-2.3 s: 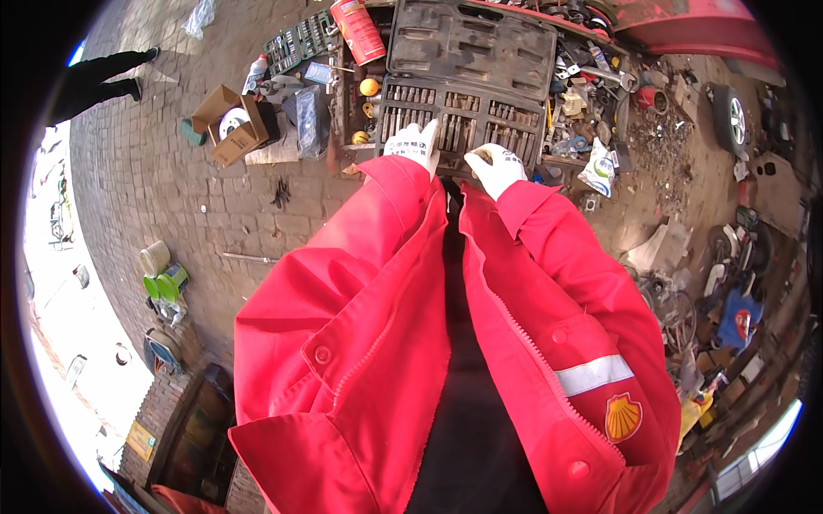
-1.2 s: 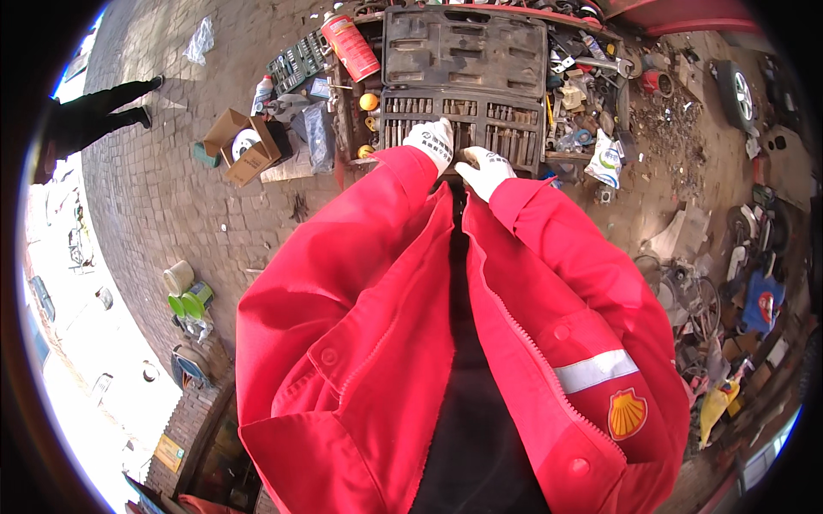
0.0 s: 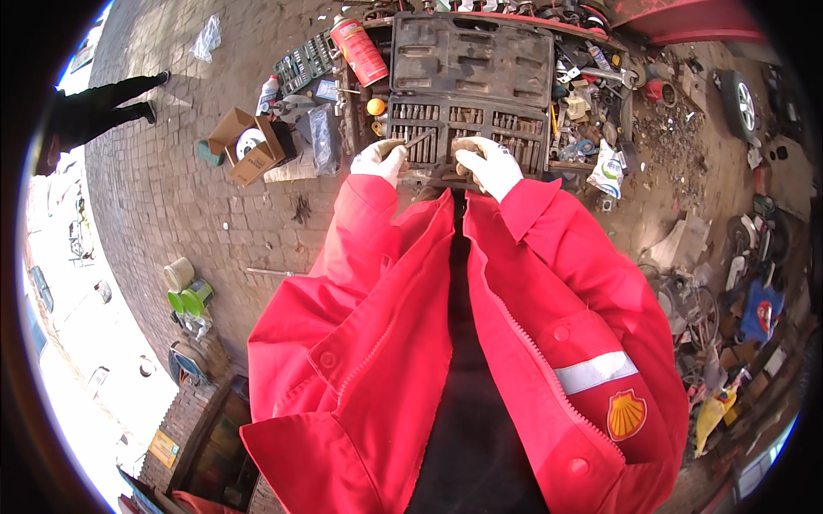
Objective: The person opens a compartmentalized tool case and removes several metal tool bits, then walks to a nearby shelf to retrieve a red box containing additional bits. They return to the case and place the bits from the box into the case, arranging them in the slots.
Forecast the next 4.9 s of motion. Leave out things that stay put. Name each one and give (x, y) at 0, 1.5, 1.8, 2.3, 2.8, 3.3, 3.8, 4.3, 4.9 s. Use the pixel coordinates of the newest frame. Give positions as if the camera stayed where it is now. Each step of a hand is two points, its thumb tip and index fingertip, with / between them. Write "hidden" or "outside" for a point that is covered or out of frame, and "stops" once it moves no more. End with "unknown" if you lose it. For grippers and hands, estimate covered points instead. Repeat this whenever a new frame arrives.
long metal tool bit: (417, 139) hidden hidden hidden (493, 160) (499, 168) (494, 186) (505, 254) (497, 203)
left hand: (401, 147)/(404, 142) (409, 151)/(406, 127) (411, 150)/(409, 129) (468, 175)/(473, 162) (489, 184)/(489, 162) (491, 192)/(497, 168) (486, 208)/(482, 195) (480, 280)/(480, 233) (463, 219)/(464, 186)
right hand: (461, 156)/(456, 148) (475, 132)/(479, 129) (473, 134)/(479, 120) (533, 123)/(498, 108) (521, 140)/(491, 120) (526, 150)/(499, 124) (522, 169)/(496, 151) (576, 289)/(517, 228) (535, 219)/(513, 176)

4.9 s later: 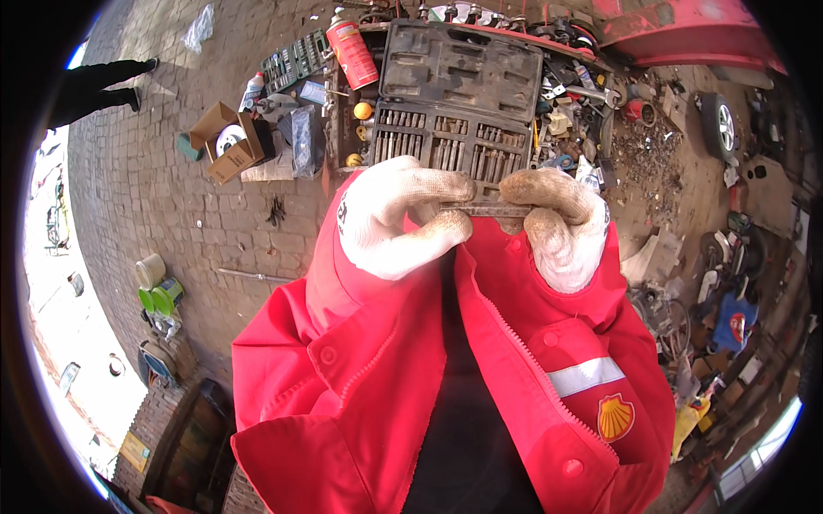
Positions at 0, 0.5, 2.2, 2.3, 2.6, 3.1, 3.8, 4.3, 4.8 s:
long metal tool bit: (489, 209) (457, 118) hidden hidden hidden hidden hidden hidden hidden
left hand: (453, 223)/(456, 192) (386, 130)/(382, 115) (436, 209)/(437, 183) (436, 209)/(436, 183) (434, 209)/(434, 184) (427, 213)/(421, 198) (405, 201)/(397, 167) (404, 199)/(401, 169) (409, 195)/(399, 165)
right hand: (527, 225)/(505, 184) (478, 109)/(475, 105) (498, 184)/(502, 165) (495, 184)/(499, 164) (477, 189)/(482, 164) (462, 189)/(460, 161) (458, 190)/(457, 168) (491, 218)/(497, 202) (509, 192)/(515, 177)

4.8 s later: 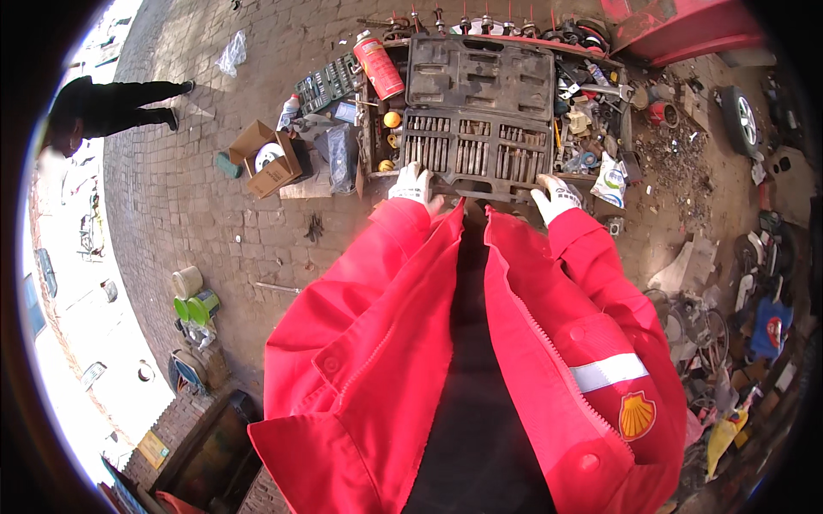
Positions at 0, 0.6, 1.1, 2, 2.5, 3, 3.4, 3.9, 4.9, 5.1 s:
dark plastic tool case: (478, 116) (478, 116) (478, 116) (478, 116) (478, 116) (478, 116) (478, 116) (478, 119) (479, 143) (472, 144)
left hand: (440, 199)/(429, 170) (445, 196)/(432, 168) (443, 198)/(431, 166) (444, 200)/(431, 167) (446, 200)/(433, 168) (446, 198)/(435, 168) (413, 203)/(399, 182) (401, 200)/(396, 193) (393, 209)/(392, 195) (385, 203)/(392, 195)
right hand: (535, 192)/(541, 178) (537, 187)/(539, 172) (508, 199)/(508, 176) (506, 190)/(507, 168) (532, 160)/(541, 143) (553, 129)/(552, 124) (551, 100)/(555, 94) (552, 88)/(550, 65) (557, 151)/(565, 122) (553, 185)/(559, 148)

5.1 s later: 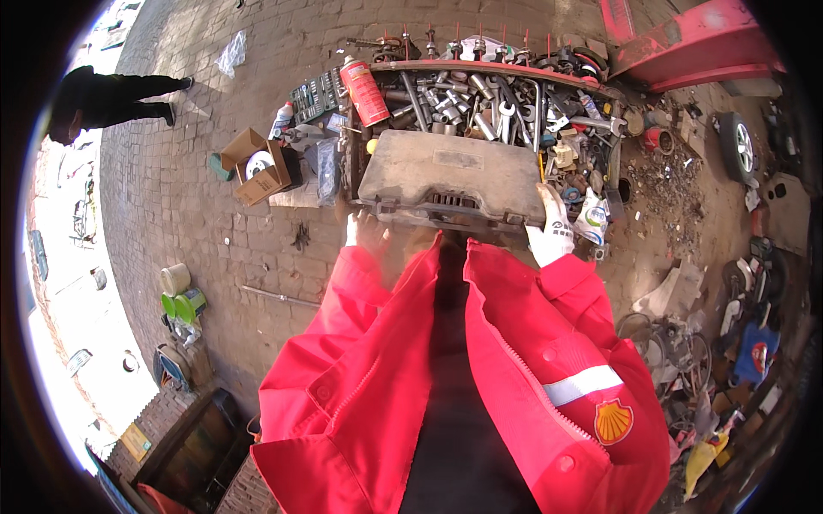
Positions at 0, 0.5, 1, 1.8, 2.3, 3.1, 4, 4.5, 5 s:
dark plastic tool case: (450, 180) (453, 185) (452, 186) (438, 198) (459, 197) (604, 239) (495, 192) (477, 187) (458, 187)
left hand: (367, 225)/(375, 217) (367, 205)/(379, 206) (376, 205)/(379, 209) (358, 208)/(369, 223) (374, 210)/(382, 213) (552, 252)/(540, 225) (437, 214)/(440, 211) stops
right hand: (531, 222)/(540, 186) (518, 243)/(528, 205) (508, 216)/(531, 211) (484, 229)/(493, 225) (514, 229)/(516, 224) (660, 310)/(652, 308) (562, 239)/(573, 224) (551, 206)/(555, 209) (499, 228)/(503, 185)

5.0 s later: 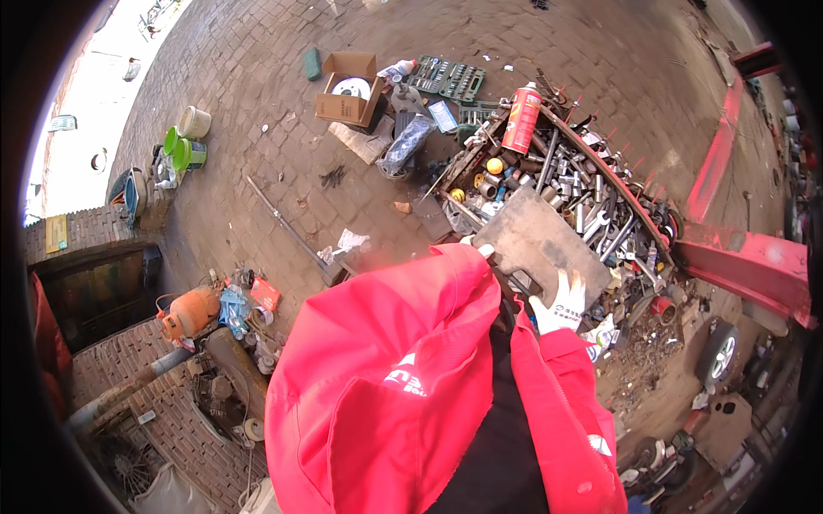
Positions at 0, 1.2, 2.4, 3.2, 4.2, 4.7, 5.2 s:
left hand: (489, 252)/(487, 244) (366, 249)/(364, 245) (321, 253)/(318, 251) (247, 282)/(249, 289) (135, 176)/(137, 176) (106, 209)/(103, 214) (70, 273)/(65, 284)
right hand: (537, 299)/(565, 271) (526, 288)/(554, 250) (503, 276)/(545, 263) (324, 121)/(332, 100) (115, 158)/(114, 158) (96, 207)/(92, 211) (96, 229)/(97, 231)

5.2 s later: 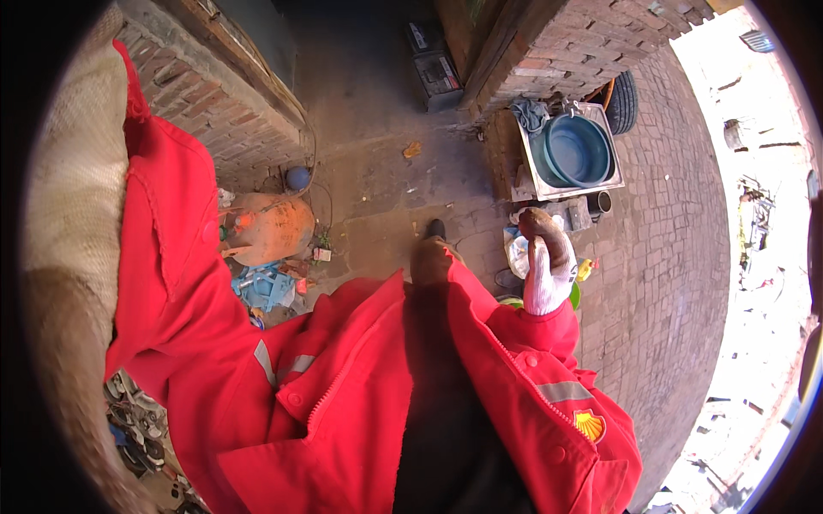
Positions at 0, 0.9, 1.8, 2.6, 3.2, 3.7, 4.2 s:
right hand: (534, 242)/(532, 220) outside unknown

